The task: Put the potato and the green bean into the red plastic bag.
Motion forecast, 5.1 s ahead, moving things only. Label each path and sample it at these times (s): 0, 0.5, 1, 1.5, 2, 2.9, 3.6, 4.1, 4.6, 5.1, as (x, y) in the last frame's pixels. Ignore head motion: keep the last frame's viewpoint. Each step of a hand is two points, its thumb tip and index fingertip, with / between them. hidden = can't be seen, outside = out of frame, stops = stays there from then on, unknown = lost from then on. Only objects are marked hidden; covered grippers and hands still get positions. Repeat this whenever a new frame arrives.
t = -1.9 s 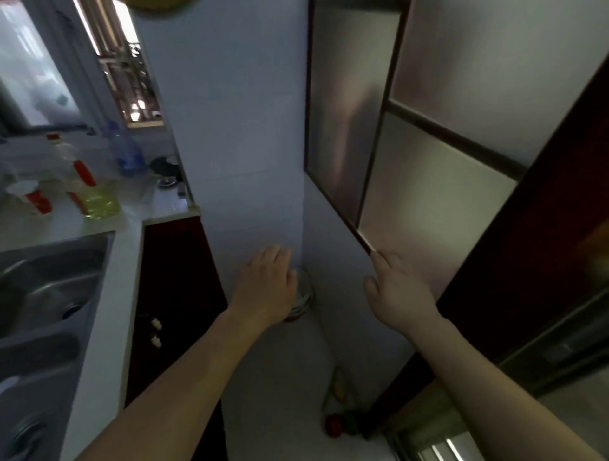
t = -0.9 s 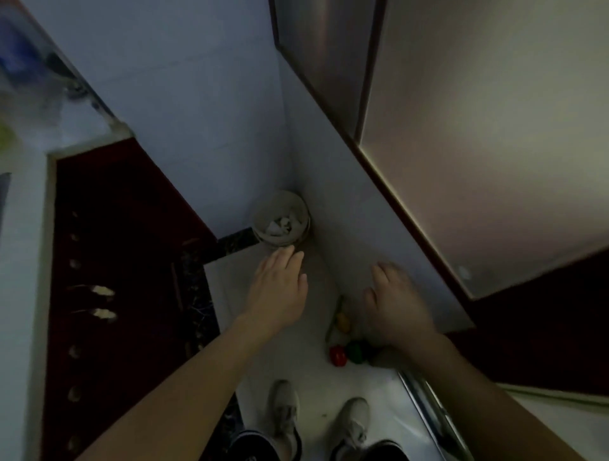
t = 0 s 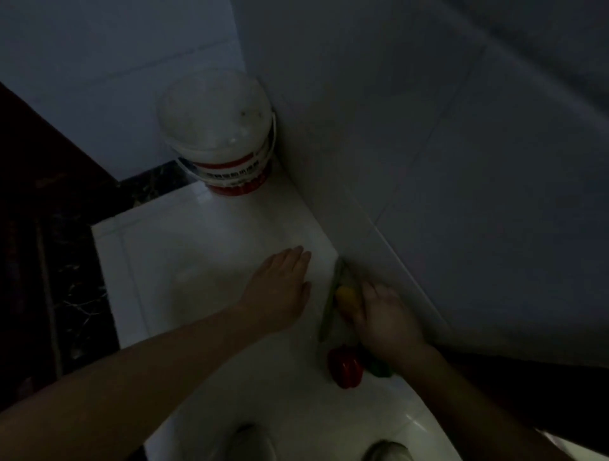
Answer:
yellow potato: (346, 299) (346, 299) (345, 298) (340, 292) (317, 274) hidden hidden hidden hidden hidden
long green bean: (330, 299) (330, 299) (332, 294) (326, 287) (292, 268) hidden hidden hidden hidden hidden
left hand: (308, 283)/(306, 250) (327, 300)/(326, 274) (334, 316)/(329, 297) (318, 310)/(321, 291) (282, 290)/(289, 266) unknown
right hand: (351, 303)/(354, 297) (345, 309)/(353, 285) (343, 310)/(353, 283) (339, 306)/(350, 279) (314, 293)/(325, 262) unknown

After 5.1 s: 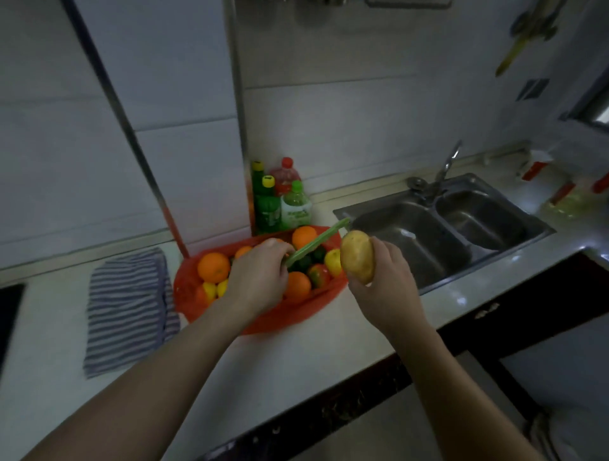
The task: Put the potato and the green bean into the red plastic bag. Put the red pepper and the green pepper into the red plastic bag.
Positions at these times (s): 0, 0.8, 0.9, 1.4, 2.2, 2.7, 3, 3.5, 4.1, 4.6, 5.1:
yellow potato: (358, 257) (308, 249) (305, 250) (300, 255) (300, 258) (305, 257) (305, 257) (305, 257) (305, 257) (305, 257) hidden
long green bean: (304, 250) (269, 270) (268, 273) (264, 281) (261, 278) (266, 276) (266, 276) (266, 276) (266, 276) (266, 276) hidden
left hand: (283, 266)/(294, 253) (253, 270)/(261, 264) (252, 272)/(260, 266) (248, 278)/(258, 271) (254, 278)/(255, 264) (248, 265)/(240, 245) (243, 252)/(237, 234) (297, 250)/(294, 226) (530, 348)/(520, 311) outside outside
right hand: (349, 271)/(370, 234) (317, 259)/(311, 232) (316, 260)/(307, 234) (314, 263)/(297, 242) (315, 267)/(296, 245) (303, 260)/(301, 233) (299, 255)/(305, 232) (362, 266)/(374, 244) outside outside outside

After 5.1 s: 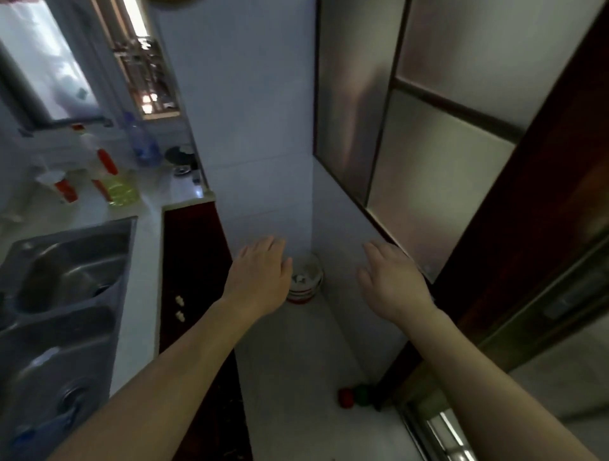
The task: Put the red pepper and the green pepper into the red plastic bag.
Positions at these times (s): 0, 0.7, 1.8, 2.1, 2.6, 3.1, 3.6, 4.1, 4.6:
red bell pepper: (346, 397) (346, 397) (346, 397) (346, 397) (349, 395) (347, 395) (339, 384) (336, 358) (331, 303)
green bell pepper: (364, 394) (364, 394) (364, 394) (364, 394) (359, 391) (358, 393) (356, 385) (353, 362) (354, 311)
left hand: (288, 256)/(281, 239) (357, 270)/(353, 254) (347, 368)/(349, 356) (347, 384)/(350, 372) (351, 401)/(352, 386) (349, 405)/(350, 389) (341, 393)/(341, 374) (340, 368)/(335, 348) (338, 314)/(330, 295)
right hand: (361, 268)/(370, 251) (403, 290)/(410, 275) (364, 378)/(368, 366) (356, 393)/(360, 381) (356, 393)/(363, 380) (359, 400)/(362, 383) (358, 389)/(359, 374) (354, 366)/(357, 349) (355, 314)/(358, 296)

